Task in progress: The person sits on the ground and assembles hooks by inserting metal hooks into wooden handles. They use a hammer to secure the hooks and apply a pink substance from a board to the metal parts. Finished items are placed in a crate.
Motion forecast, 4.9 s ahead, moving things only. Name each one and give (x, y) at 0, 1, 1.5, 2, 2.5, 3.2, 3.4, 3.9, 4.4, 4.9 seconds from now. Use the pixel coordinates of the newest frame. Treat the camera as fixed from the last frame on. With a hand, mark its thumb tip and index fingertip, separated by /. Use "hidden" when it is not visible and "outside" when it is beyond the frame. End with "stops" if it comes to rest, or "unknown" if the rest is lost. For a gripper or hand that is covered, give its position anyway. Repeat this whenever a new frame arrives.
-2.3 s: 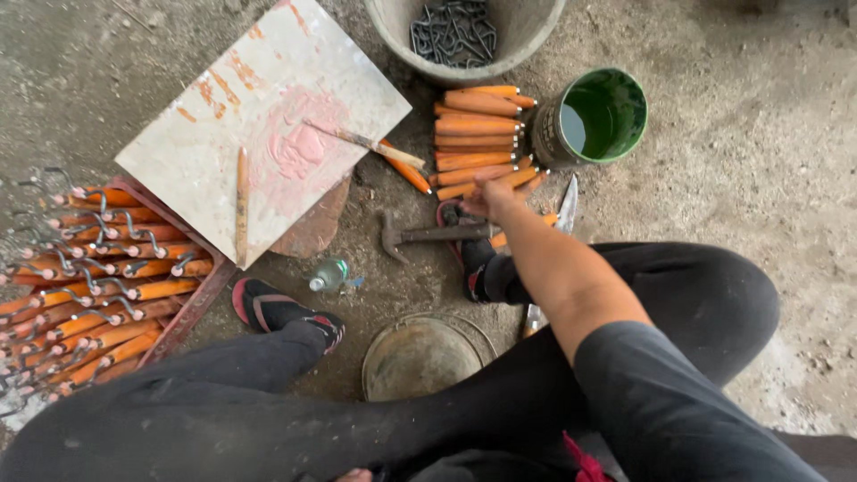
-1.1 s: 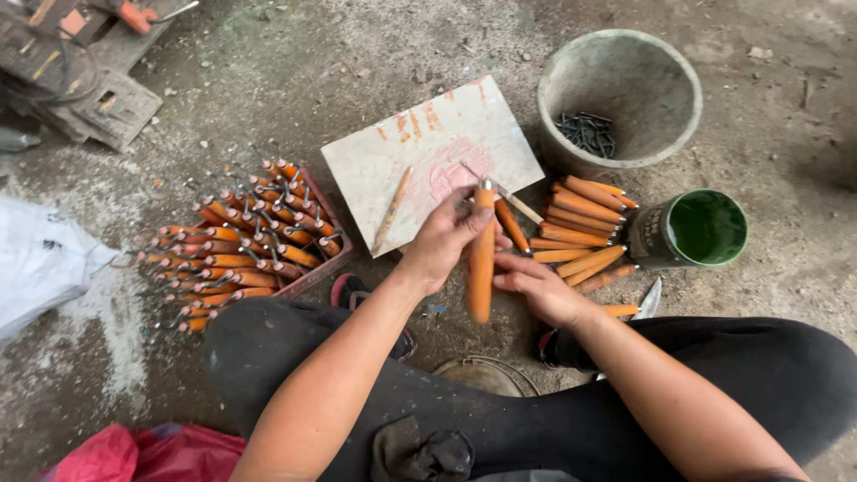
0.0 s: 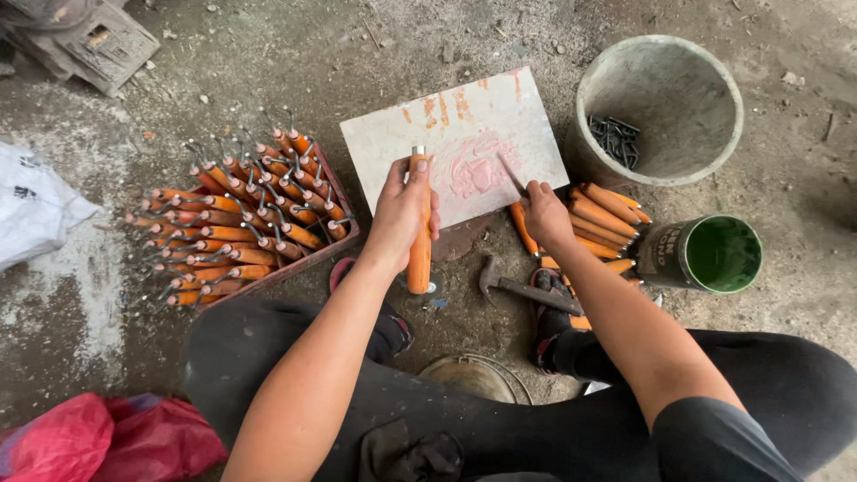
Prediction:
orange wooden handle with metal ferrule: (420, 225) (420, 233) (392, 257) (448, 222) (424, 170) (426, 169) (428, 173) stops
bent dark metal hook: hidden hidden hidden (659, 79) (506, 186) (498, 192) (493, 201) (508, 193) (504, 199) (511, 196)
thin wooden putty stick: (524, 191) (539, 182) stops
left hand: (421, 162)/(427, 169) (430, 189)/(426, 197) (400, 226)/(392, 232) (457, 176)/(458, 178) (425, 108)/(428, 110) (431, 111)/(438, 115) (433, 111)/(442, 116) (433, 117)/(442, 119) stops
right hand: (522, 201)/(529, 195) (647, 105)/(649, 103) (613, 137)/(611, 137) (666, 76)/(665, 79) (514, 185)/(511, 194) (506, 210)/(511, 208) (508, 207)/(505, 214) (504, 207)/(504, 219) (514, 210)/(516, 220) (526, 194)/(532, 204)

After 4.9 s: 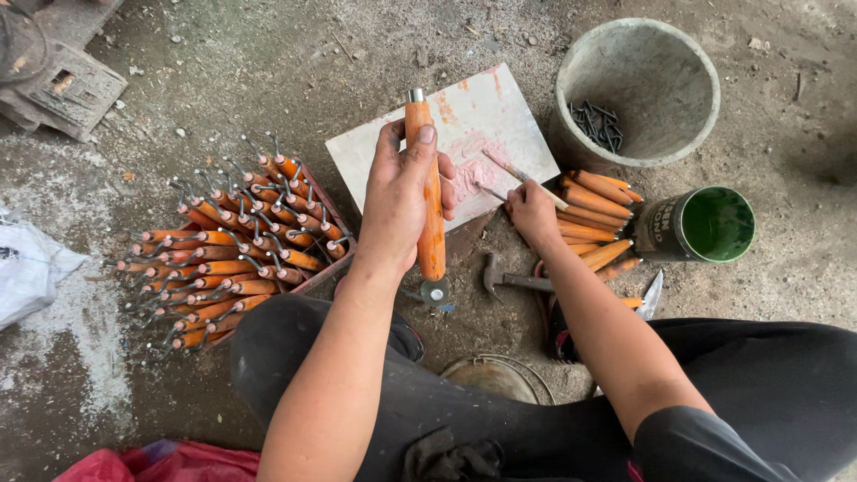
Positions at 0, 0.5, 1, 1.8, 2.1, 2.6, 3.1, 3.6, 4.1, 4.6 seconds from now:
orange wooden handle with metal ferrule: (426, 189) (425, 188) (427, 189) (431, 192) (429, 193) (426, 193) (428, 184) (437, 159) (476, 188) (470, 203)
bent dark metal hook: (495, 194) (497, 198) (485, 201) (480, 203) (477, 201) (487, 206) (487, 179) (522, 167) (567, 178) (579, 187)
left hand: (426, 130)/(431, 132) (423, 131)/(415, 137) (427, 134)/(421, 142) (435, 140)/(427, 146) (432, 139)/(426, 142) (429, 137)/(422, 145) (432, 138)/(430, 133) (457, 168)/(436, 138) (496, 203)/(489, 166) (498, 219)/(500, 182)
right hand: (510, 191)/(517, 199) (509, 208)/(509, 217) (500, 201)/(499, 217) (491, 197)/(501, 203) (483, 209)/(483, 223) (502, 196)/(510, 197) (495, 195)/(502, 209) (536, 185)/(536, 211) (591, 203)/(596, 238) (602, 217)/(617, 226)

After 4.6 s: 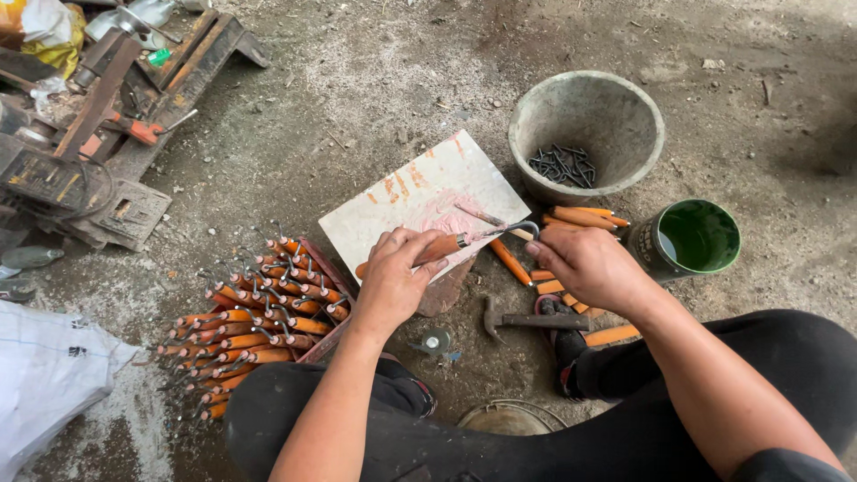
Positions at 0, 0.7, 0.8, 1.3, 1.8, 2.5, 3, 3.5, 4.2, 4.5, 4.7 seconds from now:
orange wooden handle with metal ferrule: (415, 256) (427, 270) (429, 271) (441, 283) (428, 290) (422, 259) (425, 254) (424, 257) (411, 272) (412, 289) (400, 301)
bent dark metal hook: (509, 229) (491, 259) (486, 264) (493, 269) (505, 257) (478, 236) (476, 234) (473, 238) (495, 256) (463, 275) (471, 278)
left hand: (442, 266)/(438, 234) (452, 285)/(451, 250) (453, 285)/(454, 249) (459, 293)/(459, 270) (439, 289)/(452, 283) (427, 262)/(433, 244) (433, 260)/(428, 243) (436, 259)/(430, 240) (435, 280)/(430, 255) (428, 287)/(430, 272) (427, 311)/(421, 285)
right hand: (532, 252)/(553, 257) (496, 285)/(519, 278) (490, 286)/(512, 279) (512, 286)/(517, 278) (543, 277)/(555, 266) (504, 253)/(510, 280) (499, 252)/(500, 283) (478, 271)/(482, 293) (510, 278)/(526, 271) (478, 290)/(488, 284) (489, 292)/(507, 285)

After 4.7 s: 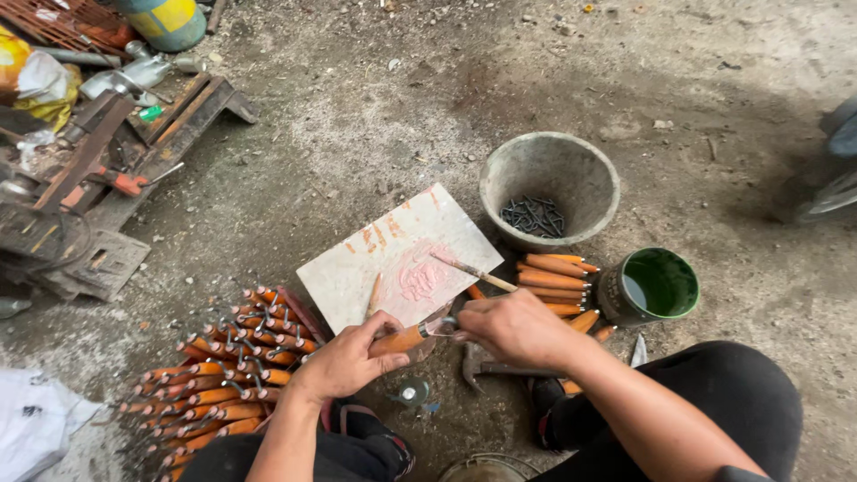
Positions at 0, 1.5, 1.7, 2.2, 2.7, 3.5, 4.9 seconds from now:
orange wooden handle with metal ferrule: (379, 348) (384, 350) (369, 348) (344, 315) (346, 309) (378, 298) (394, 334)
bent dark metal hook: (447, 325) (432, 322) (434, 305) (449, 300) (429, 328) (430, 281) (453, 300)
left hand: (405, 357)/(401, 332) (398, 329)/(409, 342) (386, 327)/(389, 344) (363, 307)/(347, 301) (361, 304)/(349, 294) (396, 300)/(384, 281) (408, 331)/(415, 324)
right hand: (465, 339)/(482, 331) (439, 342)/(451, 334) (450, 319)/(461, 316) (456, 308)/(459, 322) (436, 330)/(442, 344) (445, 292)/(454, 317) (482, 311)/(481, 302)

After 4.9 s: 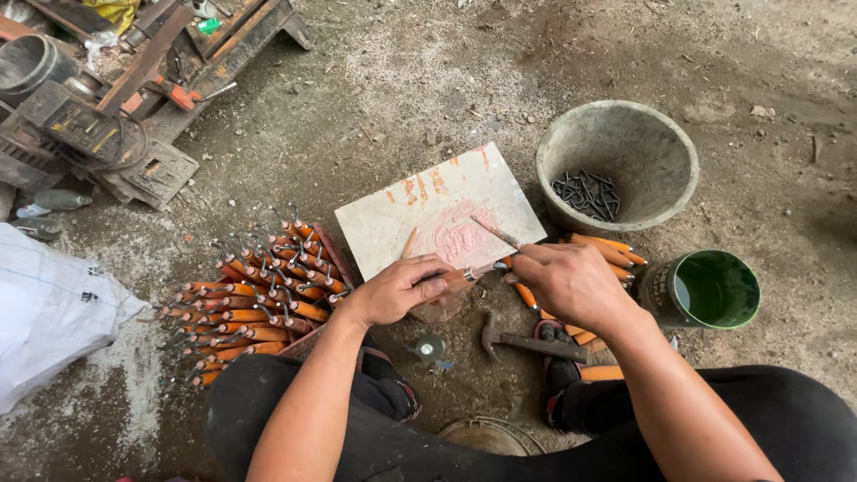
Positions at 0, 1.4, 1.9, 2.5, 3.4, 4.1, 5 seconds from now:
orange wooden handle with metal ferrule: (428, 288) (388, 262) (383, 257) (418, 250) (435, 268) (438, 286) (435, 291)
bent dark metal hook: (497, 265) (482, 266) (464, 280) (470, 244) (502, 253) (496, 268) (483, 267)
left hand: (444, 287)/(451, 281) (408, 260)/(395, 258) (401, 256)/(384, 246) (436, 256)/(426, 236) (447, 278)/(459, 254) (465, 300)/(463, 275) (444, 274)/(462, 275)
right hand: (525, 281)/(526, 272) (489, 277)/(495, 290) (475, 282)/(483, 296) (484, 255)/(488, 280) (518, 272)/(536, 270) (516, 282)/(521, 275) (497, 282)/(505, 275)

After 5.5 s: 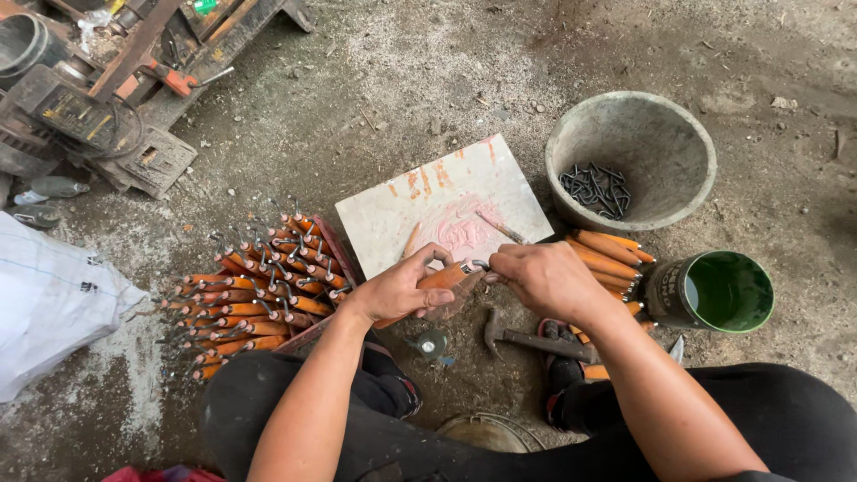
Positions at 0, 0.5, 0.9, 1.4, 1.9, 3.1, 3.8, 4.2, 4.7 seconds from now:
orange wooden handle with metal ferrule: (426, 287) (424, 289) (426, 279) (428, 267) (430, 267) (465, 285) (457, 305) (456, 298) (456, 295)
bent dark metal hook: (482, 264) (492, 259) (491, 260) (482, 258) (480, 261) (432, 190) (421, 202) (421, 193) (419, 186)
left hand: (448, 293)/(455, 270) (440, 271)/(455, 270) (449, 286)/(452, 271) (454, 279)/(445, 261) (457, 280)/(448, 263) (472, 256)/(423, 186) (470, 268)/(444, 225) (470, 265)/(393, 195) (456, 267)/(392, 202)
right hand: (502, 278)/(508, 272) (528, 269)/(533, 266) (520, 273)/(527, 269) (506, 276)/(509, 271) (497, 279)/(502, 272) (482, 265)/(452, 293) (471, 282)/(453, 336) (478, 272)/(446, 311) (482, 261)/(442, 307)

